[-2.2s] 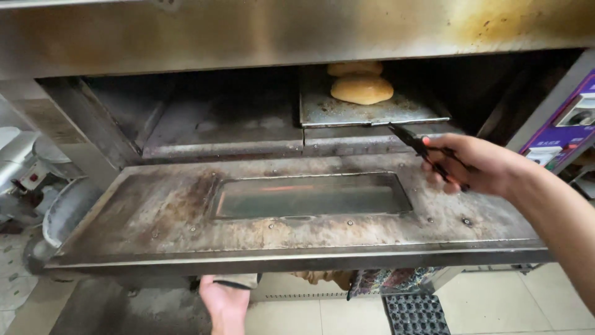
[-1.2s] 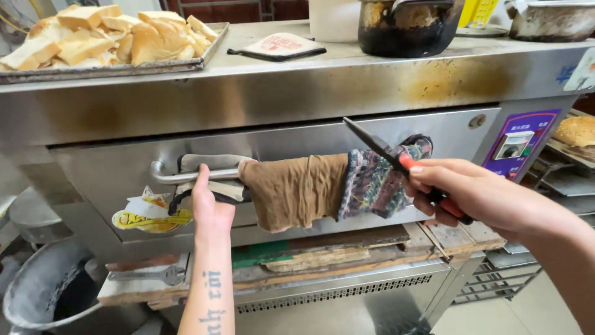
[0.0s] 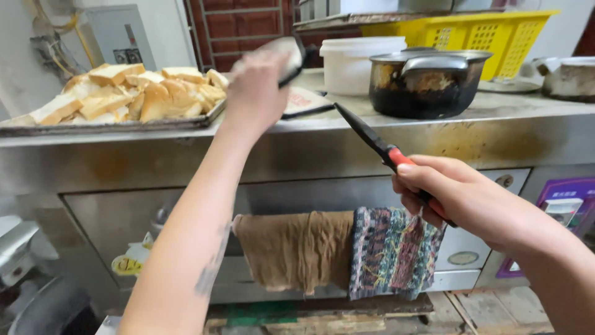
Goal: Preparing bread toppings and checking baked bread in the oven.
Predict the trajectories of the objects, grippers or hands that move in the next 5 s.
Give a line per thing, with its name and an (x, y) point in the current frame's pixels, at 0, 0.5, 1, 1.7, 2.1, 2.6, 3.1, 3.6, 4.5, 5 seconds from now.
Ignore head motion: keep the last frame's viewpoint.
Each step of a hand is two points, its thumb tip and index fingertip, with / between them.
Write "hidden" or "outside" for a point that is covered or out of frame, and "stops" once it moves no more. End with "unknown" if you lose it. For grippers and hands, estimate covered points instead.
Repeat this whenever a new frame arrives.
pliers with red and black handles: (391, 156) (286, 60) (274, 81) hidden hidden hidden hidden hidden hidden hidden
beige pot holder with black trim: (284, 61) (253, 86) (253, 86) hidden hidden hidden hidden hidden hidden hidden
left hand: (281, 87)/(282, 57) (225, 88)/(226, 72) (281, 176)/(282, 148) outside unknown
right hand: (399, 167)/(400, 196) (288, 66)/(307, 70) (296, 127)/(307, 129) outside unknown

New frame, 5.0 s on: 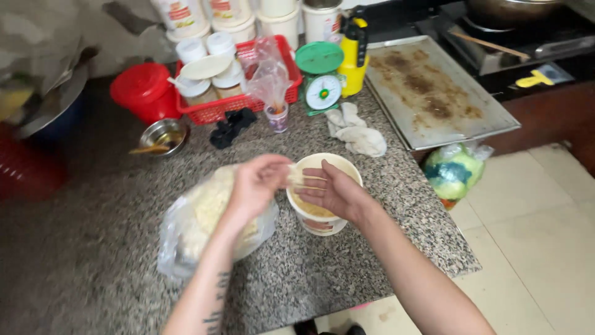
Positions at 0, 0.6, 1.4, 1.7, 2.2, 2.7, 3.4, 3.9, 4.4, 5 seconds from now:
small pale chunk of shredded topping: (294, 176) (335, 184) (335, 172) (346, 171) (333, 174) (333, 171) (334, 174) (335, 172) (336, 176) (331, 175)
left hand: (284, 171)/(288, 164) (328, 179)/(331, 170) (329, 168)/(328, 169) (317, 162)/(319, 163) (327, 170)/(326, 170) (330, 172)/(328, 169) (323, 169)/(323, 169) (327, 171)/(326, 172) (322, 169)/(321, 170) (327, 174)/(324, 175)
right hand: (324, 163)/(304, 173) (340, 171)/(334, 173) (345, 172)/(338, 169) (352, 170)/(346, 168) (341, 174)/(335, 173) (338, 173)/(334, 174) (340, 171)/(333, 172) (335, 172)/(332, 176) stops

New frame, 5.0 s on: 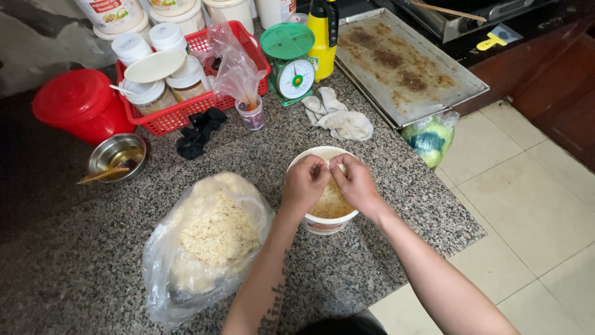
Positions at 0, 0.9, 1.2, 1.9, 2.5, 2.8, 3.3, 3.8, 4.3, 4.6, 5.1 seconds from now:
small pale chunk of shredded topping: (330, 166) (335, 162) (332, 165) (335, 163) (334, 160) (344, 158) (336, 166) (344, 165) (333, 162) (334, 164) (349, 160)
left hand: (326, 166)/(322, 167) (318, 159)/(316, 161) (325, 163)/(323, 163) (327, 165)/(325, 162) (329, 163)/(325, 158) (319, 157)/(318, 159) (327, 164)/(325, 163) (320, 163)/(319, 158) (323, 162)/(323, 161) (324, 162)/(323, 162) (315, 156)/(314, 157)
right hand: (331, 165)/(331, 166) (338, 160)/(337, 162) (335, 161)/(335, 163) (339, 160)/(337, 163) (339, 161)/(336, 164) (345, 155)/(342, 160) (334, 164)/(332, 165) (333, 166)/(339, 153) (341, 164)/(331, 157) (334, 162)/(332, 164) (354, 151)/(345, 152)

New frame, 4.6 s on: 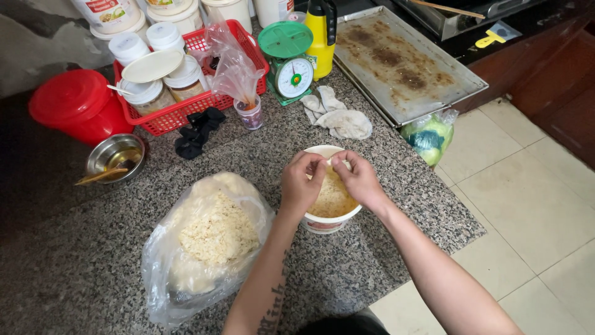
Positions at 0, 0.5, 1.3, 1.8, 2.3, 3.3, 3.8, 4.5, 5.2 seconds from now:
small pale chunk of shredded topping: (333, 163) (348, 159) (337, 165) (337, 164) (333, 163) (338, 162) (338, 162) (347, 160) (348, 160)
left hand: (323, 161)/(321, 161) (314, 155)/(313, 155) (322, 161)/(319, 161) (322, 160)/(319, 159) (323, 161)/(320, 158) (324, 159)/(322, 157) (319, 159)/(317, 160) (308, 154)/(310, 157) (303, 155)/(307, 158)
right hand: (333, 161)/(331, 163) (352, 149)/(343, 150) (332, 163)/(330, 163) (332, 161)/(331, 162) (345, 154)/(331, 164) (337, 160)/(331, 149) (335, 162)/(330, 160) (348, 150)/(344, 154) (349, 149)/(345, 154)

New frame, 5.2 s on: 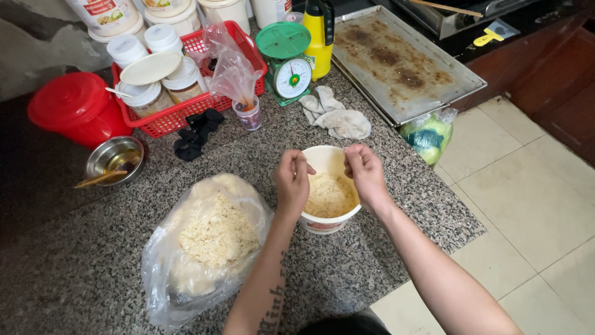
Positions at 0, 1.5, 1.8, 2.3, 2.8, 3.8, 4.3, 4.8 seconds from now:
small pale chunk of shredded topping: (347, 161) (334, 163) (345, 164) (342, 163) (346, 163) (335, 160) stops
left hand: (302, 156)/(306, 159) (320, 161)/(318, 161) (313, 157)/(312, 158) (315, 159)/(314, 163) (318, 158)/(315, 160) (313, 158)/(312, 157) (321, 161)/(319, 162) (326, 164)/(322, 164)
right hand: (348, 149)/(344, 155) (334, 161)/(333, 164) (330, 164)/(332, 162) (335, 161)/(332, 163) (336, 161)/(336, 159) (333, 161)/(331, 163) (337, 161)/(334, 162) (331, 164)/(330, 163)

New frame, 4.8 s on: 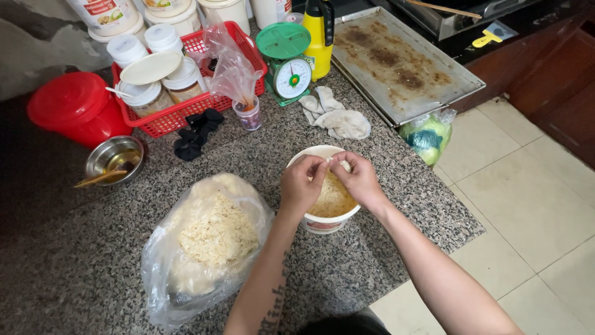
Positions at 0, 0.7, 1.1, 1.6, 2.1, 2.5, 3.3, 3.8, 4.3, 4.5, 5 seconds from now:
right hand: (331, 163)/(329, 163) (334, 162)/(332, 164) (332, 161)/(331, 163) (333, 160)/(330, 163) (332, 160)/(327, 164) (332, 162)/(326, 166) (329, 165)/(326, 163) (334, 161)/(331, 162) (334, 163)/(331, 164) (340, 155)/(336, 158) (328, 166)/(328, 165)

